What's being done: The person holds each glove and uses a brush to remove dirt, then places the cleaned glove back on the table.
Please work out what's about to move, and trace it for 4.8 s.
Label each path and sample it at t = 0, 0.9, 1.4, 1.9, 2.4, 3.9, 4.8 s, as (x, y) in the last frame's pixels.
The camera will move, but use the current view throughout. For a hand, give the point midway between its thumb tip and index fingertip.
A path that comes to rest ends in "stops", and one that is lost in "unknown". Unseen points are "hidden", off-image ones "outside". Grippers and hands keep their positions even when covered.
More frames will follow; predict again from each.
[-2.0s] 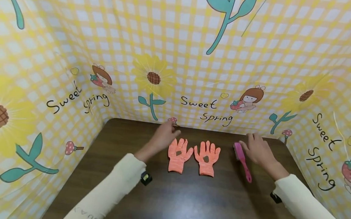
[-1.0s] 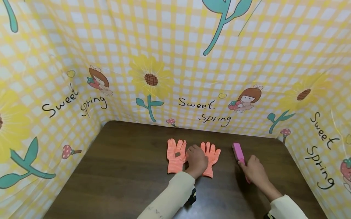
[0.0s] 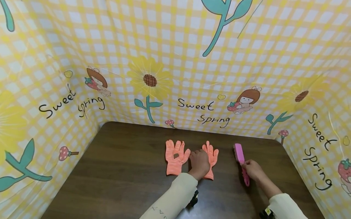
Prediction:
orange knit glove: (210, 160) (208, 156) (205, 146) (210, 148) (211, 148) stops
pink cleaning brush: (241, 161) (243, 157) (233, 148) (218, 151) (218, 151) (222, 149) (222, 149)
left hand: (198, 157) (202, 153) (196, 140) (199, 141) (196, 144) (202, 142) (203, 141)
right hand: (236, 163) (234, 160) (227, 150) (214, 154) (213, 153) (217, 152) (216, 151)

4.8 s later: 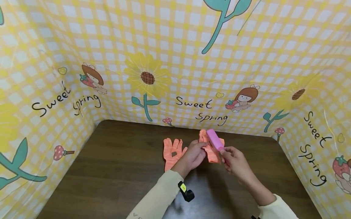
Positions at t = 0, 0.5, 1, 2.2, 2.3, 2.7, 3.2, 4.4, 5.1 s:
pink cleaning brush: (220, 147) (223, 145) (232, 142) (229, 144) (232, 142) (221, 146) (228, 145) (226, 145) (225, 142)
right hand: (215, 149) (218, 148) (224, 144) (224, 146) (225, 144) (215, 148) (222, 147) (220, 147) (219, 144)

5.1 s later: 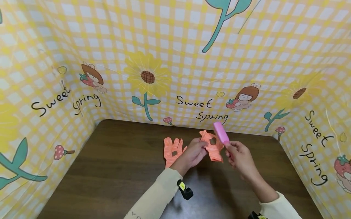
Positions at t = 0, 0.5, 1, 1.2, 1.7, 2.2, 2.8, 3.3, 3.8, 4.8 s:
pink cleaning brush: (226, 141) (226, 144) (235, 141) (226, 143) (226, 143) (230, 142) (229, 145) (224, 148) (232, 147) (236, 145)
right hand: (219, 144) (220, 146) (227, 146) (221, 148) (221, 150) (224, 149) (222, 151) (219, 155) (226, 153) (229, 152)

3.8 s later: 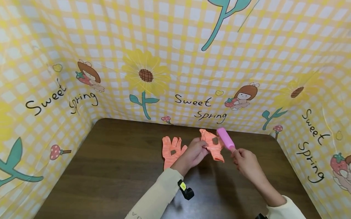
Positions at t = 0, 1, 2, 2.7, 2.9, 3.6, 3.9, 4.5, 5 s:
pink cleaning brush: (231, 146) (235, 144) (233, 145) (236, 145) (231, 145) (230, 147) (236, 146) (226, 146) (240, 138)
right hand: (225, 152) (227, 151) (225, 152) (228, 151) (225, 152) (226, 154) (229, 152) (221, 152) (232, 145)

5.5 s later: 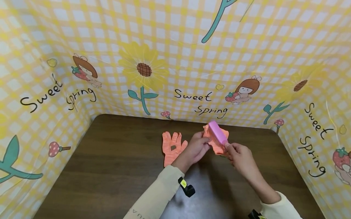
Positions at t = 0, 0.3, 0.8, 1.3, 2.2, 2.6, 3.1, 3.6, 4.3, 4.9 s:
pink cleaning brush: (224, 140) (228, 136) (229, 137) (227, 135) (227, 135) (243, 131) (223, 137) (232, 133) (224, 137) (231, 133)
right hand: (218, 147) (224, 143) (223, 143) (223, 142) (222, 142) (235, 138) (218, 144) (229, 138) (219, 143) (227, 139)

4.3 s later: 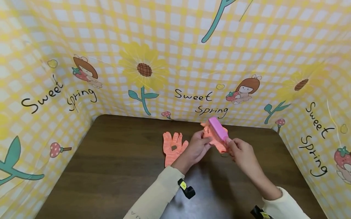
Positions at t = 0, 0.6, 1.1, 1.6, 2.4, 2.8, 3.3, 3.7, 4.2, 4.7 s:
pink cleaning brush: (225, 137) (232, 133) (240, 130) (223, 135) (251, 127) (229, 135) (230, 132) (240, 127) (227, 131) (229, 131)
right hand: (220, 143) (228, 139) (233, 136) (219, 142) (241, 134) (224, 142) (226, 138) (234, 136) (222, 138) (225, 138)

